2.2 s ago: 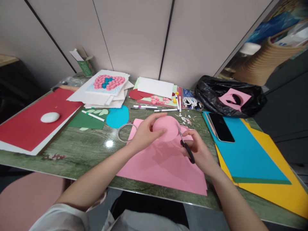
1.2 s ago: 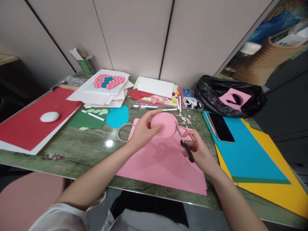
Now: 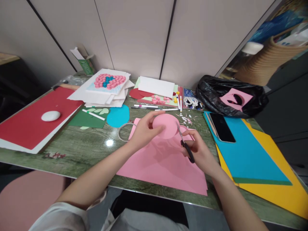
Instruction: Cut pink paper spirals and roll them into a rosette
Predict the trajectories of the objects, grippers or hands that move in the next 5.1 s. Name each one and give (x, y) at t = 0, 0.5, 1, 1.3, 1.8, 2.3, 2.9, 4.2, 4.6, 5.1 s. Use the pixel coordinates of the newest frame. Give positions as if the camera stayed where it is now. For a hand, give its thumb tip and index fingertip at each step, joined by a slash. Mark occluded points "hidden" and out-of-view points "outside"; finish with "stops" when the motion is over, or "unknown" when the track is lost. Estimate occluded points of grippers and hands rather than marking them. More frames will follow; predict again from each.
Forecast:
left hand: (164, 127)/(164, 113) (163, 125)/(162, 111) (166, 130)/(167, 116) (165, 130)/(167, 116) (164, 128)/(165, 113) (164, 126)/(163, 112) (166, 131)/(168, 118) (165, 128)/(167, 116) (166, 131)/(168, 118) (164, 129)/(166, 116)
right hand: (178, 148)/(184, 138) (179, 148)/(183, 139) (179, 150)/(182, 137) (178, 148)/(181, 134) (178, 149)/(182, 137) (179, 149)/(182, 137) (178, 150)/(180, 133) stops

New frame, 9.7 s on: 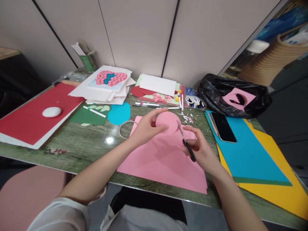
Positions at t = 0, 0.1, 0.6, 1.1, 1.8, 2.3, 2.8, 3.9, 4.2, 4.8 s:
pink paper circle: (167, 123) (167, 123) (168, 128) (168, 126) (169, 127) (169, 127) (168, 125) (170, 129) (169, 128) (168, 126)
left hand: (168, 127)/(168, 111) (168, 128)/(169, 111) (168, 132)/(174, 116) (167, 130)/(171, 114) (168, 130)/(171, 115) (167, 131)/(172, 114) (166, 127)/(168, 112) (167, 131)/(172, 118) (166, 129)/(171, 116) (165, 126)/(168, 115)

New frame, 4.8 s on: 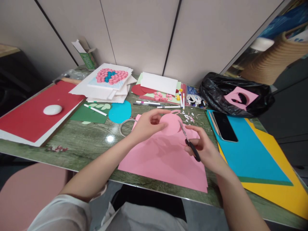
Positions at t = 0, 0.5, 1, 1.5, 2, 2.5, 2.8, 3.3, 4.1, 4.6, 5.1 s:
left hand: (167, 125)/(170, 113) (168, 128)/(172, 119) (168, 127)/(172, 117) (166, 124)/(170, 113) (169, 128)/(170, 110) (171, 133)/(175, 117) (170, 131)/(174, 116) (168, 128)/(172, 113) (169, 129)/(173, 118) (168, 128)/(173, 117) (168, 125)/(171, 115)

